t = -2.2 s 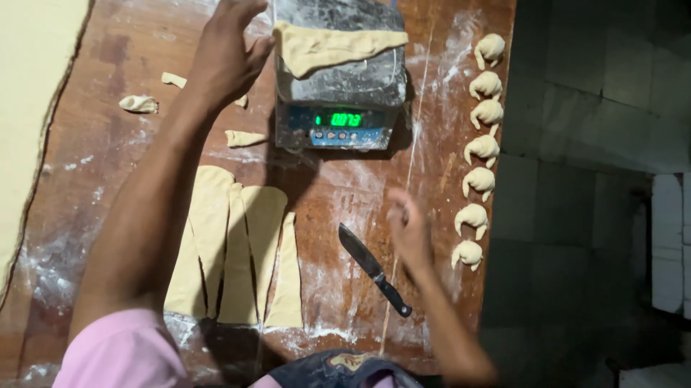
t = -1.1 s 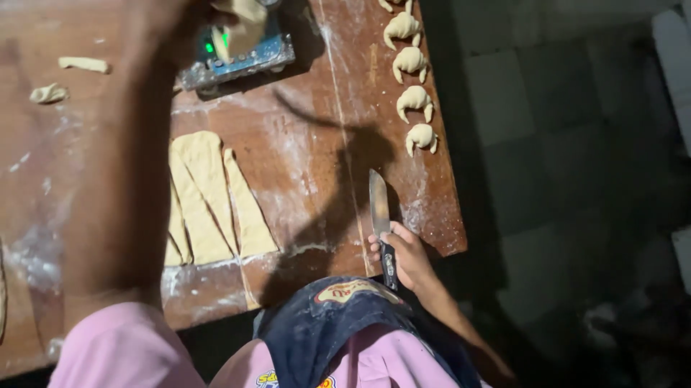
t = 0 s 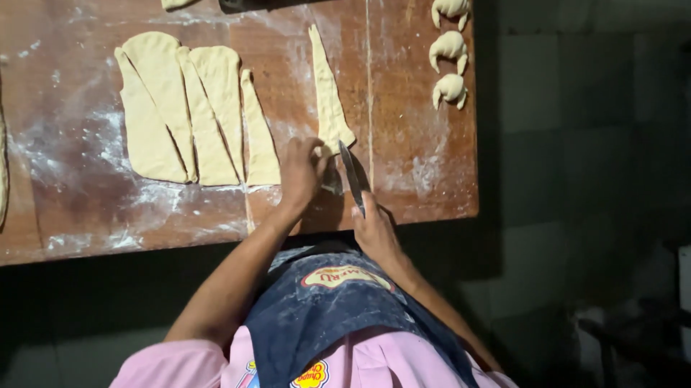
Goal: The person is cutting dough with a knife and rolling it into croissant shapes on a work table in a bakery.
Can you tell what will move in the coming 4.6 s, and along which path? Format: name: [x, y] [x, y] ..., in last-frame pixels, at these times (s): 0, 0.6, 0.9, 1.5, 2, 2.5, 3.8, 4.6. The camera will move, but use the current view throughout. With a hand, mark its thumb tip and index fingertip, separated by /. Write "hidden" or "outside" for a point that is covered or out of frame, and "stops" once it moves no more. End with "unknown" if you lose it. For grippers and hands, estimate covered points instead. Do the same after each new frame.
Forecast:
black-handled knife: [354, 185] [352, 181] [415, 183] [414, 154] stops
left hand: [322, 156]/[320, 145] [332, 152]/[328, 145] [330, 152]/[324, 139] [323, 146]/[319, 135] [316, 140]/[315, 127] [308, 129]/[309, 118] [308, 142]/[311, 120] [344, 154]/[304, 110]
right hand: [356, 209]/[364, 192] [355, 209]/[363, 195] [404, 208]/[414, 189] [351, 150]/[350, 134] [353, 132]/[347, 121] [349, 114]/[349, 100] [350, 135]/[344, 117] [333, 151]/[351, 109]

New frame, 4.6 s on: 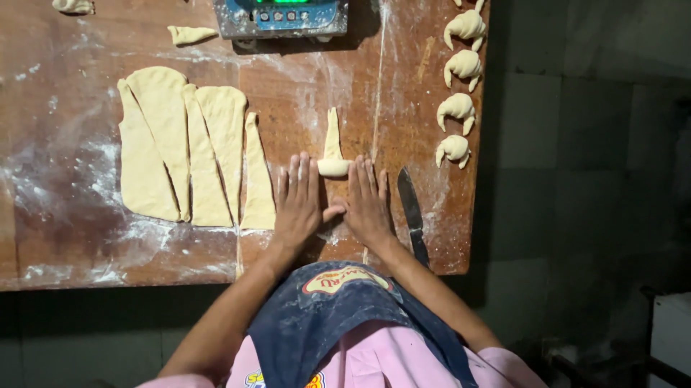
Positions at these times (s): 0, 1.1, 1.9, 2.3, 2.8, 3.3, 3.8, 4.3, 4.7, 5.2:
croissant dough piece: [333, 162] [332, 139] [332, 117] [332, 112] [334, 109] [378, 148] [444, 186] [443, 183] [442, 181] [451, 175]
left hand: [344, 207]/[309, 160] [341, 183]/[303, 135] [336, 149]/[298, 98] [336, 141]/[296, 84] [317, 113]/[313, 101] [376, 158]/[369, 145] [442, 201]/[444, 186] [433, 213]/[442, 201] [428, 214]/[437, 203] [358, 189]/[362, 179]
right hand: [333, 200]/[356, 162] [335, 167]/[357, 130] [326, 138]/[364, 97] [331, 131]/[370, 87] [336, 127]/[352, 87] [393, 160]/[395, 139] [460, 205]/[476, 182] [453, 202]/[476, 179] [458, 201]/[475, 183] [432, 230]/[442, 216]

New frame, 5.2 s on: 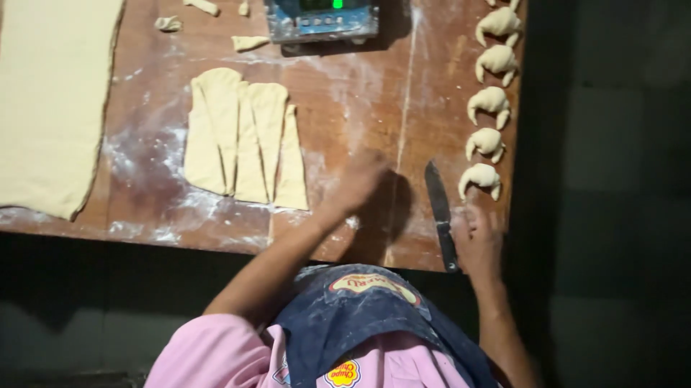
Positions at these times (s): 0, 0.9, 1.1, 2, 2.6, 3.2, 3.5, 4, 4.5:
croissant dough piece: [290, 167] [288, 150] [281, 153] outside outside stops
small triangular dough scrap: [249, 43] [249, 43] [249, 43] [249, 43] [251, 43] outside outside hidden hidden
left hand: [383, 173]/[388, 164] [285, 197]/[288, 190] [279, 184]/[269, 180] outside [242, 44]/[239, 32] outside outside outside outside
right hand: [458, 219]/[469, 205] [301, 210]/[292, 189] [293, 184]/[291, 173] outside [382, 41]/[384, 35] outside outside outside outside

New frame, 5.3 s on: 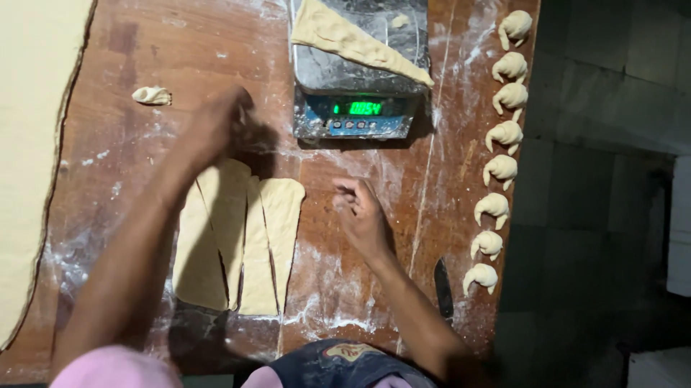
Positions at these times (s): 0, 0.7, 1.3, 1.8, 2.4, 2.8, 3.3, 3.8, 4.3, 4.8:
black-handled knife: [445, 302] [445, 302] [445, 302] [445, 302] [445, 302] [445, 302] [445, 302] [460, 311] [463, 342] [437, 378]
croissant dough piece: [348, 41] [348, 41] [348, 41] [348, 41] [348, 41] [356, 44] [352, 44] [368, 46] [412, 182] [381, 234]
left hand: [247, 118]/[247, 110] [377, 55]/[375, 49] [338, 62]/[350, 30] [327, 65]/[338, 36] [249, 3]/outside [314, 14]/outside [321, 28]/outside [339, 47]/[322, 28] [427, 151]/[421, 127] [372, 272]/[373, 258]
right hand: [336, 199]/[337, 181] [396, 63]/[398, 48] [401, 65]/[384, 58] [388, 81]/[375, 48] [414, 210]/[412, 194] [431, 298]/[434, 283] [434, 324]/[453, 301] [439, 323]/[455, 306] [439, 340]/[448, 327] [417, 361]/[421, 354]

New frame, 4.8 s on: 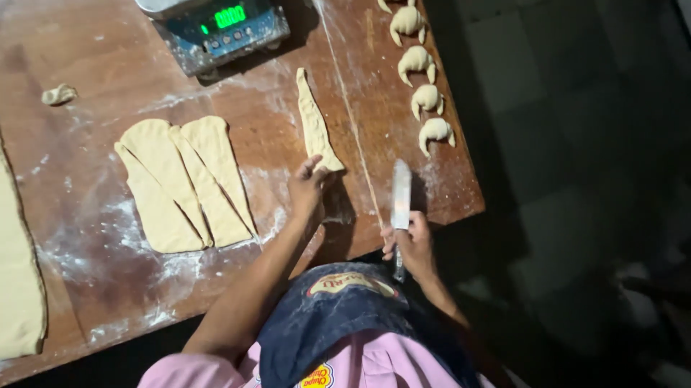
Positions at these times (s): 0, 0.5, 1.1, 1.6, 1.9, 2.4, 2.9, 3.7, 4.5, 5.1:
black-handled knife: [401, 219] [347, 209] [370, 217] [386, 170] stops
croissant dough piece: [314, 129] [316, 136] [316, 136] [316, 139] [315, 136] [315, 134] [312, 128] [308, 116] [316, 143] [314, 134]
left hand: [323, 167]/[320, 156] [318, 185]/[320, 168] [323, 186]/[320, 170] [314, 177]/[316, 166] [318, 174]/[311, 171] [307, 182]/[309, 170] [305, 172]/[306, 159] [316, 171]/[313, 140] [334, 172]/[300, 139] [338, 173]/[300, 135]
right hand: [396, 226]/[399, 219] [353, 228]/[362, 211] [376, 239]/[382, 224] [350, 189]/[346, 166] [341, 169]/[342, 167] [338, 171]/[338, 161] [336, 157]/[334, 147] [334, 160]/[326, 134] [322, 169]/[329, 128] [319, 168]/[329, 126]

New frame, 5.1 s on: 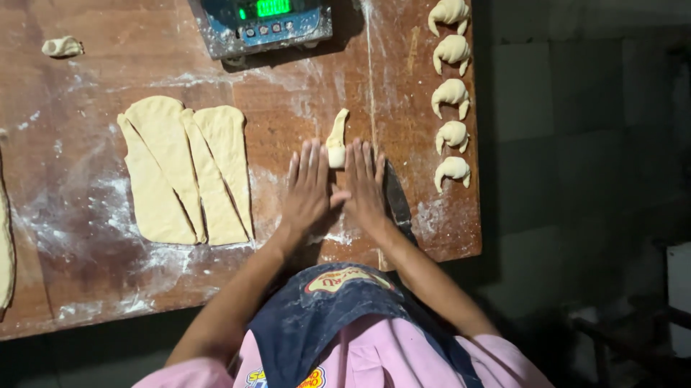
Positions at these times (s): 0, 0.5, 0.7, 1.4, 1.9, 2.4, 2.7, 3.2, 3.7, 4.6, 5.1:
croissant dough piece: [336, 152] [339, 140] [338, 141] [340, 170] [339, 172] [340, 169] [336, 155] [337, 147] [335, 123] [339, 121] [451, 198]
left hand: [351, 196]/[320, 148] [345, 176]/[322, 133] [335, 159]/[326, 127] [327, 176]/[323, 153] [336, 128]/[329, 123] [338, 200]/[324, 170] [351, 178]/[318, 137] [348, 191]/[316, 147] [349, 144]/[307, 94] [330, 129]/[324, 119] [435, 205]/[430, 193]
right hand: [331, 185]/[351, 145] [333, 170]/[354, 136] [341, 159]/[351, 131] [354, 187]/[357, 158] [354, 186]/[356, 159] [346, 198]/[356, 167] [335, 176]/[356, 138] [331, 180]/[355, 142] [327, 138]/[361, 95] [341, 138]/[343, 107] [453, 208]/[455, 186]

